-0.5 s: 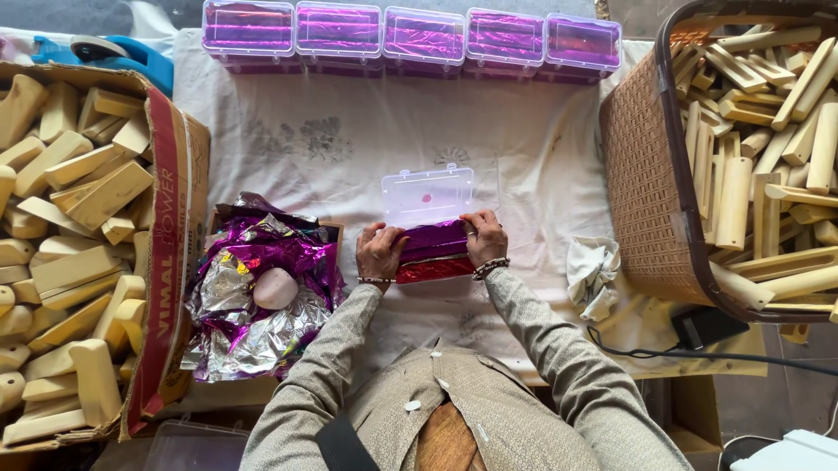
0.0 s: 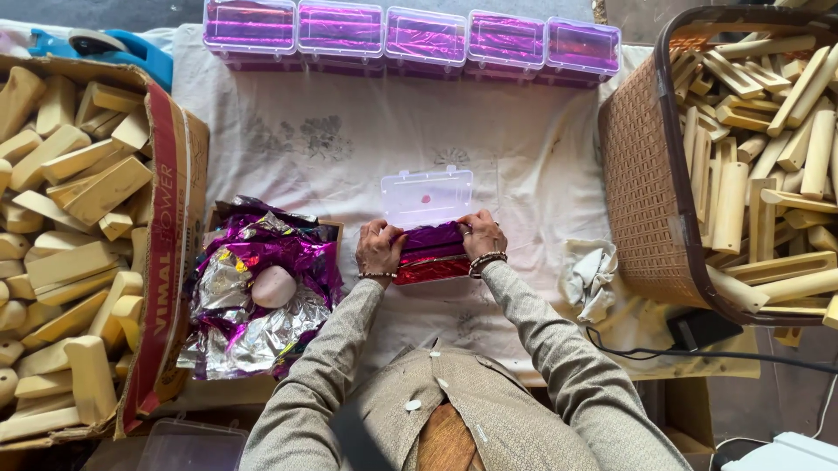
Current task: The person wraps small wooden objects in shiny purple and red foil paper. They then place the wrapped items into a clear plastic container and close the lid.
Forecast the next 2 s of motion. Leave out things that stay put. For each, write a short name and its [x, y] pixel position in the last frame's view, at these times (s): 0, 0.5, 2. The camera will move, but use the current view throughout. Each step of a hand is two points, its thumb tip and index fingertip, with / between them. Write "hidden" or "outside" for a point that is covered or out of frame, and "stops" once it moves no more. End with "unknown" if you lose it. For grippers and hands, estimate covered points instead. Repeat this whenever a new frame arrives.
clear plastic container with hinged lid: [429, 237] [430, 238] [434, 256]
left hand: [405, 237]/[399, 232] [405, 239]/[380, 211] [411, 267]/[404, 237]
right hand: [459, 226]/[459, 222] [460, 227]/[470, 224] [467, 245]/[472, 224]

